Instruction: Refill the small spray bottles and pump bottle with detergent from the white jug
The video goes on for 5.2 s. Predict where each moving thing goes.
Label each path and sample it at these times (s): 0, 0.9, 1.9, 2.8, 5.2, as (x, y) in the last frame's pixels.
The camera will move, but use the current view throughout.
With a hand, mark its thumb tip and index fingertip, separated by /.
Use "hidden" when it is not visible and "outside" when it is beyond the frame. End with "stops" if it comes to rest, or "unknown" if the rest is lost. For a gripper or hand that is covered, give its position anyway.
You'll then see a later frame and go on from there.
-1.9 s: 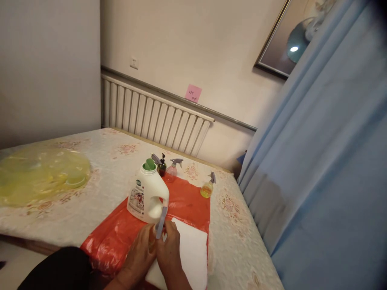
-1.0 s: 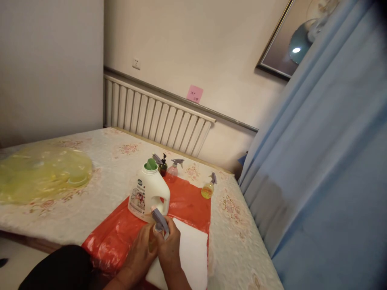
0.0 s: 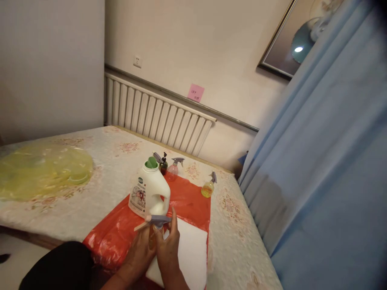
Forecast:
gray and pink spray head with tube: (159, 222) (159, 226) (167, 217) (185, 211) (196, 215)
right hand: (158, 229)/(168, 207) (157, 228)/(165, 209) (163, 219)/(167, 201) (179, 213)/(187, 196) (192, 217)/(191, 219)

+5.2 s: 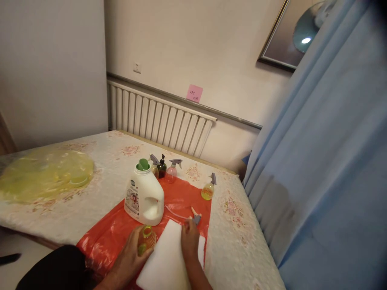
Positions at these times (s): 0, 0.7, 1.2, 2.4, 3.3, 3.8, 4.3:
left hand: (150, 244)/(145, 227) (149, 243)/(143, 227) (150, 244)/(143, 227) (149, 250)/(146, 227) (146, 254)/(147, 226) (145, 255)/(147, 227) (144, 257)/(147, 229)
right hand: (188, 221)/(187, 223) (177, 242)/(171, 240) (177, 241)/(171, 241) (176, 240)/(171, 240) (175, 238)/(171, 241) stops

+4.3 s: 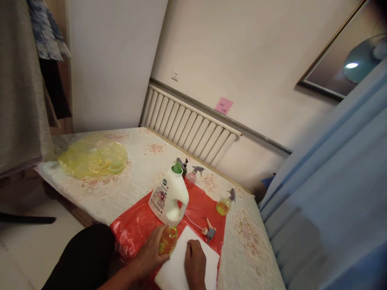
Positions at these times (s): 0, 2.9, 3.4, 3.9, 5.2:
white detergent jug with green spout: (169, 197) (182, 173) (215, 207) (219, 250) (204, 246)
small translucent yellow bottle: (168, 241) hidden (173, 219) stops
right hand: (191, 242)/(187, 246) (187, 174)/(192, 176) (223, 199)/(232, 210) (227, 246)/(234, 252) (215, 235)/(213, 234)

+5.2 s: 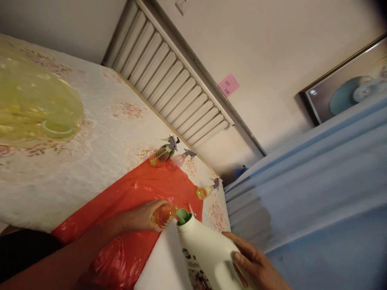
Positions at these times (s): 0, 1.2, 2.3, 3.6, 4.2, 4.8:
right hand: (232, 251)/(218, 241) (231, 243)/(219, 232) stops

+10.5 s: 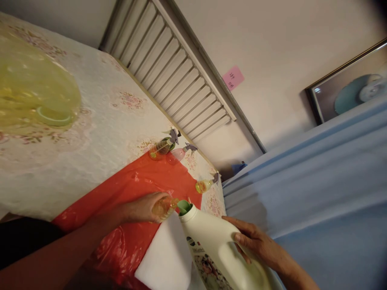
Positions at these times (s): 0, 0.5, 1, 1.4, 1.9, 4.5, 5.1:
white detergent jug with green spout: (221, 251) (221, 250) (221, 250) (221, 250) (221, 250) (198, 182) (155, 175)
small translucent yellow bottle: (163, 207) (163, 207) (163, 207) (163, 208) (163, 208) hidden (167, 229)
right hand: (232, 234)/(218, 223) (232, 233)/(218, 223) (232, 233)/(218, 223) (232, 233)/(217, 222) (232, 233)/(218, 222) (213, 192)/(212, 185) (175, 189)/(176, 177)

